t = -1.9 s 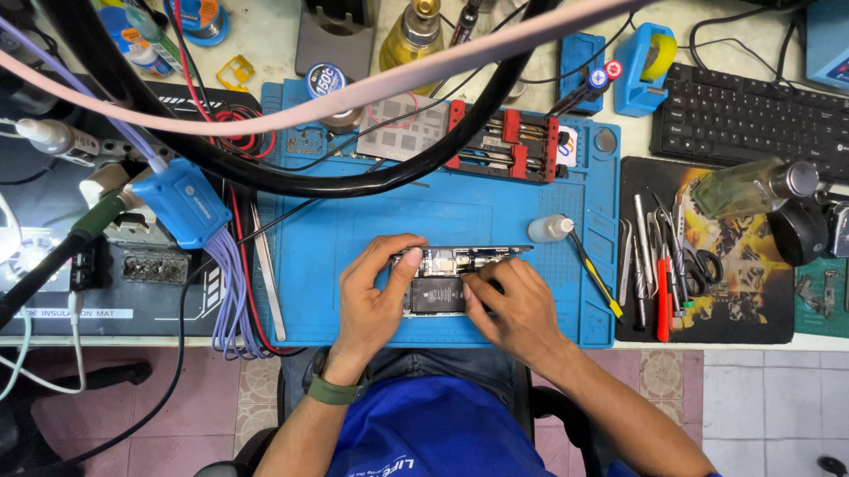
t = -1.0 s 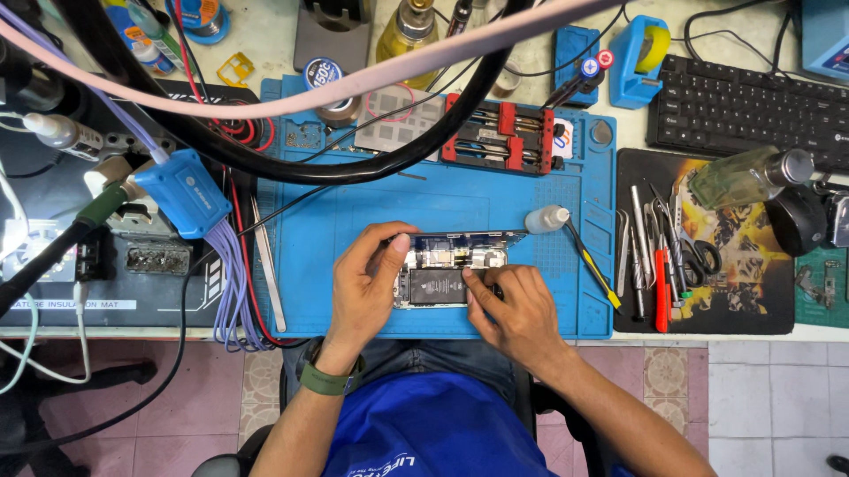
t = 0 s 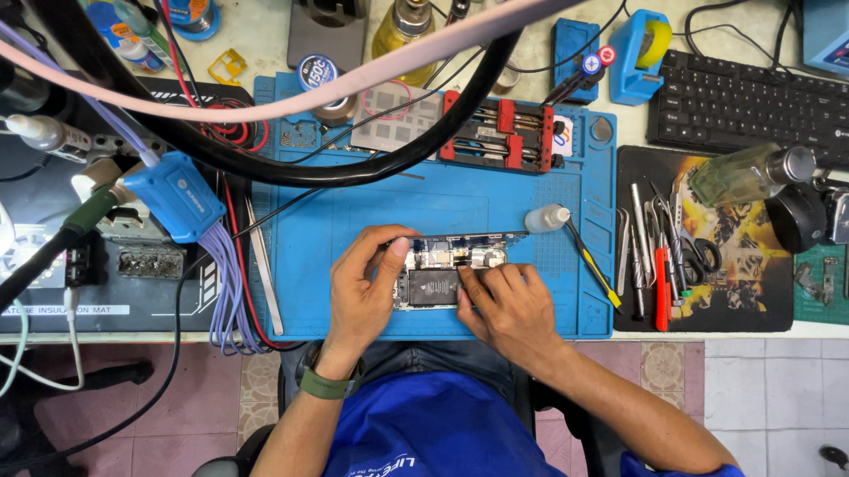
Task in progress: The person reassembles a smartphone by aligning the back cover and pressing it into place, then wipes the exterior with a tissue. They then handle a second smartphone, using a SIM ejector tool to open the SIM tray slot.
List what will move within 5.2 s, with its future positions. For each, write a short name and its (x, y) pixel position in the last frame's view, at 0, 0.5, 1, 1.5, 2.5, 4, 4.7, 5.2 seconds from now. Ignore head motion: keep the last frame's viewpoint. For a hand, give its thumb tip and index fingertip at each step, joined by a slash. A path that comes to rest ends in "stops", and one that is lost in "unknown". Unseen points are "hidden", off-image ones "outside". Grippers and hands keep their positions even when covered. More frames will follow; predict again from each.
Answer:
left hand: (404, 242)/(412, 233) (399, 240)/(407, 230) (402, 242)/(409, 231) (400, 242)/(408, 232) (402, 243)/(410, 232) (406, 253)/(408, 242) (406, 316)/(415, 267) (402, 327)/(393, 240)
right hand: (461, 291)/(463, 264) (464, 297)/(459, 270) (461, 297)/(457, 267) (468, 294)/(461, 267) (468, 285)/(462, 265) (557, 285)/(554, 271) (476, 318)/(477, 273) (444, 324)/(427, 271)

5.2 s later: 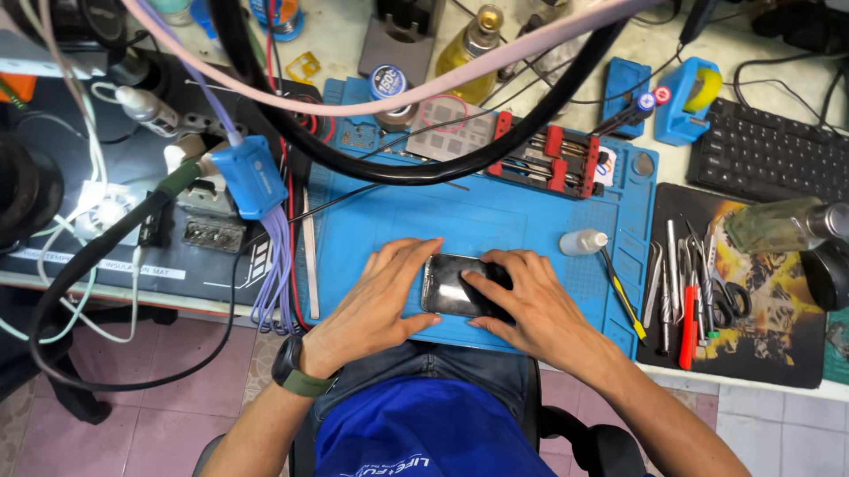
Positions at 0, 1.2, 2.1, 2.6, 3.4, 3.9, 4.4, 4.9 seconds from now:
left hand: (436, 326)/(439, 241) (415, 270)/(424, 228) (419, 284)/(422, 234) (442, 306)/(427, 235) (407, 281)/(411, 270) (432, 307)/(421, 301) (415, 319)/(419, 305) (414, 317)/(420, 304)
right hand: (475, 330)/(465, 276) (470, 323)/(474, 272) (474, 322)/(468, 278) (468, 326)/(454, 285) (477, 307)/(474, 261) stops

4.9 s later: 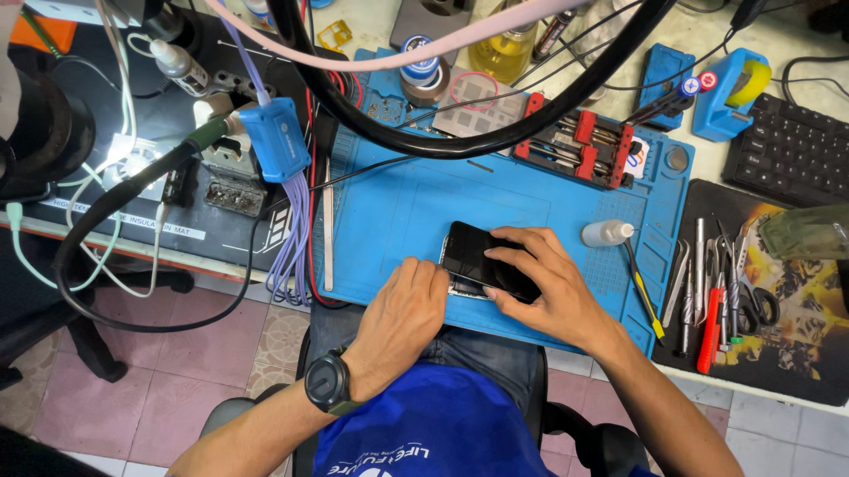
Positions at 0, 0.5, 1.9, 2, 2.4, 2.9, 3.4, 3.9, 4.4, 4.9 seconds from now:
left hand: (427, 299)/(434, 286) (426, 292)/(431, 272) (412, 246)/(413, 234) (418, 225)/(410, 219) (415, 254)/(409, 249) (444, 294)/(447, 288) (454, 312)/(475, 307) (449, 299)/(474, 299) (457, 311)/(464, 312) (437, 304)/(439, 302)
right hand: (490, 296)/(489, 252) (490, 298)/(490, 252) (482, 302)/(489, 255) (481, 303)/(487, 256) (474, 310)/(475, 262) (462, 292)/(466, 282) (478, 303)/(476, 289) (474, 321)/(471, 302) (471, 342)/(472, 332) (474, 330)/(453, 305)

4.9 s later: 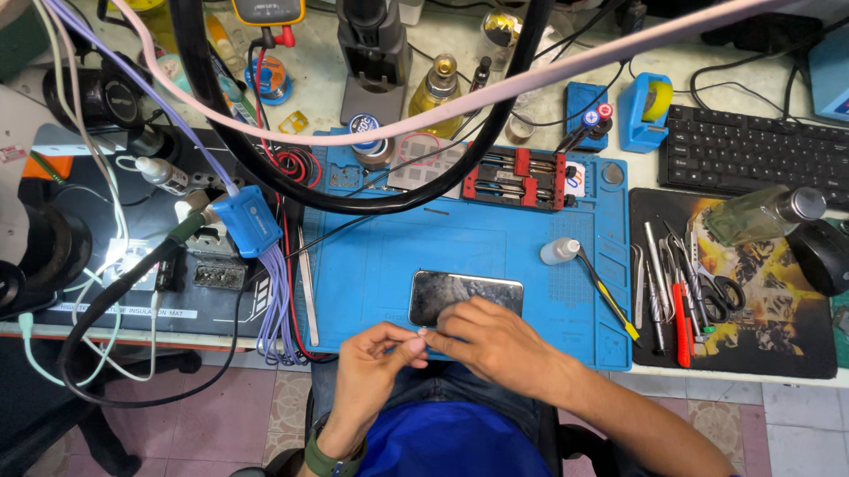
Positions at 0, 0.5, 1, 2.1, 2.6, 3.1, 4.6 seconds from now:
left hand: (420, 338)/(422, 337) (394, 324)/(393, 326) (416, 314)/(414, 307) (400, 369)/(405, 375) (444, 319)/(445, 312) (439, 309)/(429, 294) (400, 267)/(398, 267)
right hand: (453, 354)/(429, 334) (418, 264)/(424, 260) (445, 223)/(449, 215) (451, 350)/(437, 331) (529, 390)/(521, 371) (524, 354)/(520, 335) (469, 329)/(465, 277)

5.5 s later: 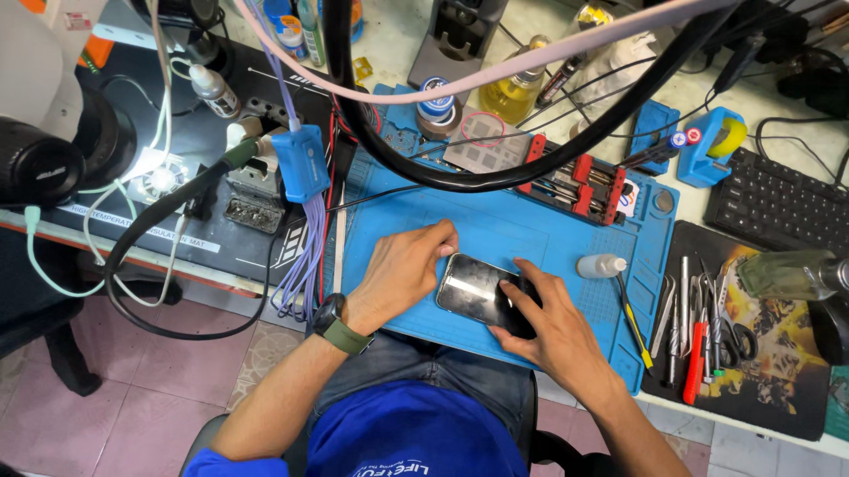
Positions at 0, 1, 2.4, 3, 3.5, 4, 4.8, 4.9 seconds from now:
smartphone with black screen: (490, 295) (494, 294) (511, 302) (511, 302) (511, 302) (512, 306) (512, 289) (512, 286)
left hand: (447, 248)/(446, 247) (375, 284)/(375, 280) (462, 309)/(468, 261) (348, 319)/(355, 298) (428, 336)/(430, 303) (470, 328)/(511, 258) (480, 265)/(473, 250) (484, 253)/(474, 245)
right hand: (493, 333)/(504, 284) (497, 335)/(511, 285) (485, 302)/(491, 290) (432, 356)/(427, 341) (417, 360)/(418, 341) (532, 349)/(551, 287) (572, 311)/(583, 295) (524, 334)/(534, 314)

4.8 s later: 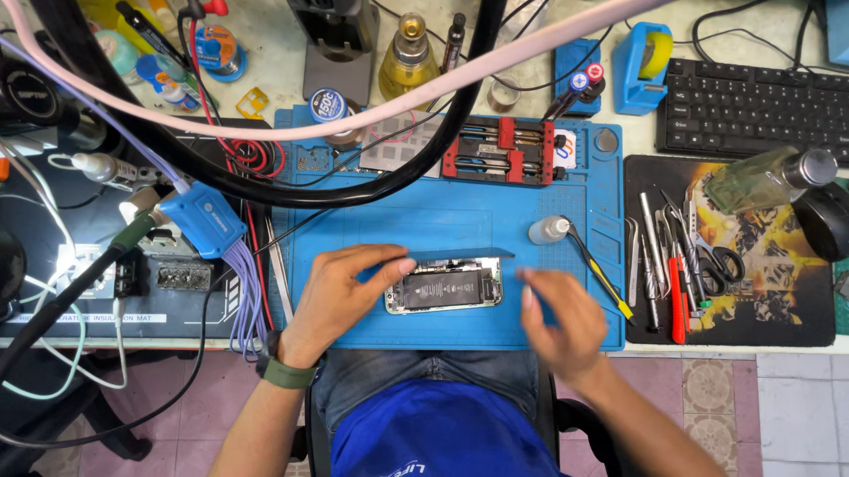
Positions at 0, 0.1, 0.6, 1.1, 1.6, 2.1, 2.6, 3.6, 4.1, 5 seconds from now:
smartphone with black screen: (444, 284) (445, 280) (443, 280) (445, 279) (446, 281) (445, 277) (441, 287) (440, 294) (446, 309) (423, 332)
left hand: (408, 267)/(403, 252) (411, 254)/(404, 246) (411, 252)/(405, 244) (412, 251)/(404, 242) (411, 260)/(403, 247) (417, 299)/(404, 256) (413, 325)/(396, 242) (419, 326)/(384, 267) (418, 320)/(421, 304) (368, 312)/(374, 263)
right hand: (517, 287)/(521, 269) (481, 319)/(482, 299) (452, 329)/(460, 294) (461, 333)/(460, 306) (462, 334)/(463, 308) (489, 329)/(493, 304) (449, 322)/(425, 282) (443, 331)/(422, 268) (466, 317)/(466, 299) (447, 359)/(459, 334)

